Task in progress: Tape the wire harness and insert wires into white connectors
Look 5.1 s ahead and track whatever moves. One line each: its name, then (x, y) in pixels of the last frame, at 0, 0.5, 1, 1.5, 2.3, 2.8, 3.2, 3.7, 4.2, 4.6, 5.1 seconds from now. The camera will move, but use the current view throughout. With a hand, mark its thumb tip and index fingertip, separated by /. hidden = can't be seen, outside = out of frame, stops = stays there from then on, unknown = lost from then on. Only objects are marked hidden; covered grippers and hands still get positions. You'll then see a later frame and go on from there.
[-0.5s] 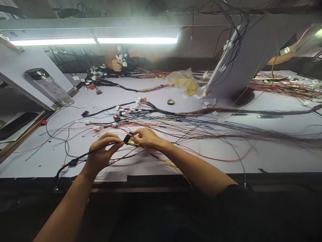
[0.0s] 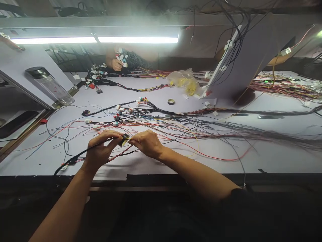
black tape roll: (124, 141) (124, 149) (133, 135) (130, 136) (130, 133) (129, 133) (129, 132) (128, 132) (129, 132) (128, 132) (126, 135)
right hand: (129, 142)/(132, 144) (124, 143)/(118, 142) (136, 135)/(135, 132) (134, 138)/(134, 134) (135, 142)/(139, 143) (130, 139)/(131, 143) (135, 132)/(136, 133) (136, 132)/(139, 136) (136, 141)/(136, 141) (134, 135)/(136, 135) (123, 132)/(122, 133)

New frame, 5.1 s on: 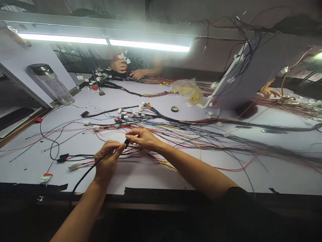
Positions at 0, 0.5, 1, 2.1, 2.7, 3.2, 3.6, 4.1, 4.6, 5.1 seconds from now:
black tape roll: (128, 141) (130, 139) (132, 137) (144, 138) (139, 133) (139, 135) (133, 136) (133, 140) (143, 130) (138, 130)
black-taped wire harness with connectors: (124, 146) (128, 142) (125, 133) (133, 143) (130, 140) (130, 136) (131, 130) (127, 126) (131, 135) (129, 138)
left hand: (125, 147)/(122, 147) (128, 145)/(127, 143) (128, 131)/(126, 130) (133, 143)/(131, 141) (131, 138)/(129, 136) (132, 137)/(129, 129) (132, 132)/(132, 123) (133, 128)/(133, 122) (130, 133)/(128, 126) (132, 134)/(130, 136)
right hand: (125, 137)/(124, 138) (126, 138)/(125, 141) (124, 147)/(123, 148) (146, 130)/(144, 131) (138, 139)/(135, 130) (133, 138)/(135, 134) (134, 134)/(135, 134) (127, 135)/(126, 132) (139, 128)/(141, 131) (140, 139)/(136, 124)

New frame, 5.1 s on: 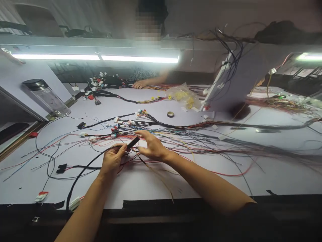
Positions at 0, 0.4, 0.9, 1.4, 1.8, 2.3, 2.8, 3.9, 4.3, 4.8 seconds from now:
black tape roll: (133, 143) hidden hidden hidden hidden (131, 126) (159, 112) (158, 116) stops
left hand: (128, 145)/(127, 146) (127, 144)/(126, 147) (127, 145)/(127, 148) (128, 149)/(128, 149) (128, 150)/(127, 150) (127, 150)/(127, 150) (123, 145)/(125, 144) (124, 148)/(126, 141) (123, 151)/(125, 143) (126, 147)/(127, 139)
right hand: (137, 149)/(132, 135) (126, 149)/(131, 146) (129, 147)/(134, 148) (130, 148)/(133, 147) (128, 147)/(133, 146) (130, 129)/(133, 129) (159, 113)/(159, 114) (128, 145)/(133, 155) (128, 143)/(130, 157) (127, 144)/(128, 156)

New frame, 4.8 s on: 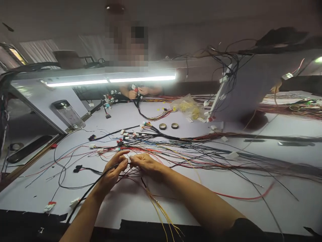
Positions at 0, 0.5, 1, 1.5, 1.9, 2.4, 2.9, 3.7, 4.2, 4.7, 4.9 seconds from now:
black-taped wire harness with connectors: (129, 165) (125, 173) (113, 178) (93, 180) (84, 194) (85, 195) (108, 188) (133, 187) (126, 189) (116, 191) (117, 194)
left hand: (128, 160)/(130, 153) (34, 182)/(49, 190) (46, 161)/(51, 176) outside/(12, 173) (26, 157)/(32, 161) (25, 147)/(32, 153) unknown
right hand: (129, 157)/(131, 170) (126, 169)/(133, 173) (116, 172)/(112, 169) (83, 184)/(91, 184) (60, 193)/(73, 192) (68, 192)/(77, 190) (100, 191)/(106, 188) (144, 199)/(141, 199) (145, 202)/(142, 204) (115, 188)/(116, 186) (114, 178)/(117, 178)

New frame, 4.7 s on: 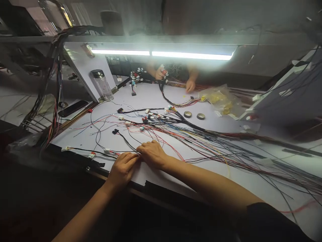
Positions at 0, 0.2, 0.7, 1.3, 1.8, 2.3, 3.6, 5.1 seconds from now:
black-taped wire harness with connectors: (141, 156) (142, 159) (140, 159) (145, 158) (146, 153) (143, 157) (146, 161) (158, 162)
left hand: (136, 163)/(142, 157) (134, 163)/(141, 158) (133, 164)/(140, 159) (135, 162)/(141, 157) (135, 160)/(139, 151) (118, 141)/(120, 138) unknown
right hand: (140, 153)/(141, 152) (140, 146)/(141, 147) (134, 147)/(135, 148) (150, 150)/(151, 151) (158, 138)/(159, 138) (151, 157)/(147, 158) (148, 161)/(145, 162) (215, 174)/(208, 168)

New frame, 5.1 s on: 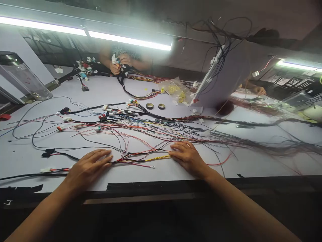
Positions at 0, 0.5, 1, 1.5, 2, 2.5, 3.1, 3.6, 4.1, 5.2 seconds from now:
black-taped wire harness with connectors: (120, 161) (117, 162) (118, 166) (118, 165) (120, 165) (130, 165) (129, 167) (129, 165) stops
left hand: (107, 166)/(115, 158) (109, 170)/(117, 158) (106, 172)/(115, 163) (107, 171)/(116, 162) (114, 166)/(120, 157) (126, 150)/(128, 147) (128, 151)/(130, 147) (119, 202)/(131, 175) (144, 222)/(152, 208) (86, 122)/(81, 116)

